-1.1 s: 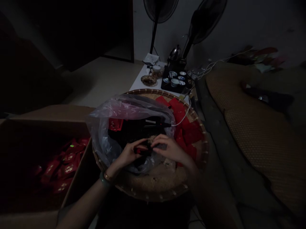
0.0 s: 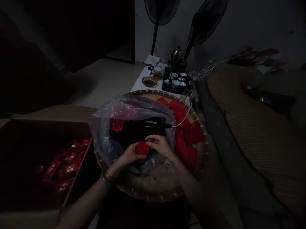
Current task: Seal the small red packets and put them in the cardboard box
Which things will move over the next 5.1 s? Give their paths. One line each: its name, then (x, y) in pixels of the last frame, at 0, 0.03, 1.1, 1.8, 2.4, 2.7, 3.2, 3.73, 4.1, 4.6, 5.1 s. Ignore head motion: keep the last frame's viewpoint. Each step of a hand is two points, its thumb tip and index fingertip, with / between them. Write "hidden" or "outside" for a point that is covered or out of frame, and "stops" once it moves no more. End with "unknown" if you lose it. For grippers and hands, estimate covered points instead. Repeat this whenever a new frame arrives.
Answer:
small red packet: (142, 149) (142, 150) (142, 151) (145, 151) (144, 152) (144, 149) (143, 144) (150, 139) stops
left hand: (147, 156)/(146, 147) (147, 157)/(146, 148) (146, 155)/(148, 143) (148, 157)/(148, 145) (149, 157)/(148, 149) (152, 150)/(149, 148) (150, 143)/(147, 140) (158, 136)/(153, 134) stops
right hand: (146, 142)/(145, 140) (146, 143)/(144, 141) (150, 149)/(147, 150) (153, 142)/(154, 144) (140, 142)/(143, 143) (142, 135)/(144, 136) (153, 129)/(153, 120) (150, 128)/(156, 127) (149, 127)/(156, 126) (150, 124)/(157, 126) (149, 127)/(156, 128)

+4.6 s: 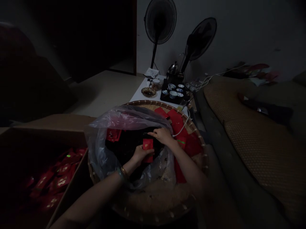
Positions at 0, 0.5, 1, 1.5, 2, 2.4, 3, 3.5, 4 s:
small red packet: (148, 150) (148, 151) (148, 151) (147, 150) (143, 151) (143, 158) (141, 161) (140, 158) (120, 150)
left hand: (156, 149)/(151, 148) (156, 148)/(151, 146) (155, 148)/(151, 146) (155, 149)/(151, 147) (151, 154)/(147, 151) (142, 150)/(142, 149) (137, 152)/(136, 146) (136, 158)/(136, 159) (141, 164)/(142, 160)
right hand: (147, 134)/(154, 136) (146, 138)/(154, 139) (147, 136)/(154, 138) (146, 137)/(153, 138) (146, 133)/(146, 131) (142, 149)/(143, 152) (146, 153)/(146, 152) (145, 157)/(144, 155) (130, 147)/(128, 142)

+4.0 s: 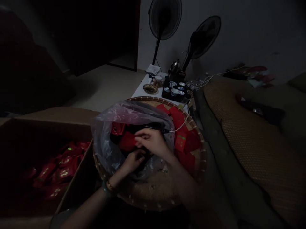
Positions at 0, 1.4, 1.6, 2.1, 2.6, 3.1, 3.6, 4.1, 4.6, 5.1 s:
small red packet: hidden hidden hidden (137, 144) (141, 153) (141, 154) (141, 154) (143, 146) (144, 149) (144, 153)
left hand: (144, 157)/(145, 153) (128, 145)/(125, 139) (129, 141)/(127, 138) (138, 145)/(136, 145) (140, 151)/(141, 147) (140, 153)/(142, 147) (140, 153)/(143, 149) (138, 146)/(140, 142) (137, 144)/(138, 145) (135, 149)/(137, 145)
right hand: (137, 139)/(135, 135) (135, 120)/(134, 117) (141, 125)/(139, 125) (144, 146)/(145, 135) (143, 146)/(138, 141) (144, 148)/(139, 143) (142, 149)/(143, 150) (146, 146)/(144, 150) (148, 150)/(144, 149) (149, 148)/(146, 150)

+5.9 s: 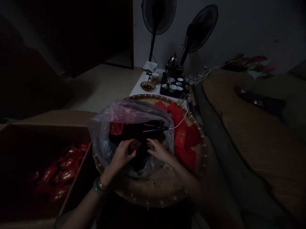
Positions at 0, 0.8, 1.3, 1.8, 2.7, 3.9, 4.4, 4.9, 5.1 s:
handful of dark tea leaves: hidden hidden (149, 144) (148, 143) (151, 145) (148, 147) (143, 147) stops
left hand: (134, 150)/(135, 141) (130, 152)/(132, 142) (130, 151)/(132, 141) (132, 151)/(134, 142) (132, 153)/(135, 143) (137, 155)/(138, 146) (135, 149)/(139, 146) (136, 150)/(140, 145) (136, 151)/(141, 144)
right hand: (148, 150)/(145, 139) (143, 154)/(138, 144) (147, 149)/(146, 141) (151, 146)/(149, 139) (152, 141)/(149, 140) (154, 153)/(146, 142) (148, 152)/(141, 142) (146, 153)/(139, 144) (144, 154)/(140, 143)

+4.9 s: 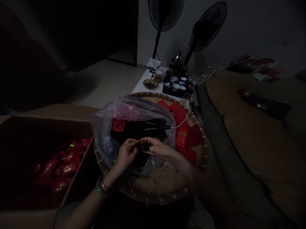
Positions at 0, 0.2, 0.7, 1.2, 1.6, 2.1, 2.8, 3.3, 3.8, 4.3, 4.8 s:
small red packet: (136, 149) (138, 148) (140, 149) (139, 148) (141, 149) (141, 148) (142, 147) (144, 146) (145, 152) (145, 157) (145, 152)
left hand: (138, 147)/(142, 142) (138, 148)/(143, 142) (138, 148)/(142, 140) (140, 148)/(142, 141) (140, 148)/(142, 140) (140, 148)/(141, 139) (139, 148)/(140, 139) (143, 148)/(139, 135) (148, 159)/(148, 152) (147, 148)/(146, 151) (149, 144)/(147, 144)
right hand: (148, 151)/(141, 141) (145, 151)/(142, 141) (146, 149)/(140, 147) (145, 147)/(138, 146) (146, 144)/(142, 145) (145, 150)/(138, 142) (149, 145)/(142, 142) (151, 148)/(147, 148) unknown

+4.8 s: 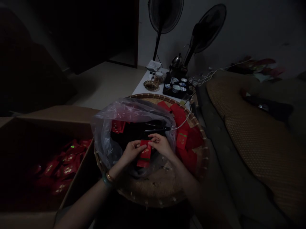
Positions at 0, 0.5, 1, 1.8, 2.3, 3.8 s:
small red packet: (144, 153) (142, 147) (142, 141) (148, 139) (150, 141) (150, 141)
left hand: (148, 146)/(147, 146) (149, 146)/(148, 145) (148, 139)/(146, 138) (154, 138)/(152, 136) (157, 138)/(154, 137) (156, 139)/(153, 138)
right hand: (148, 143)/(148, 138) (149, 136)/(149, 133) (155, 132)/(153, 122) (157, 135)/(154, 127) stops

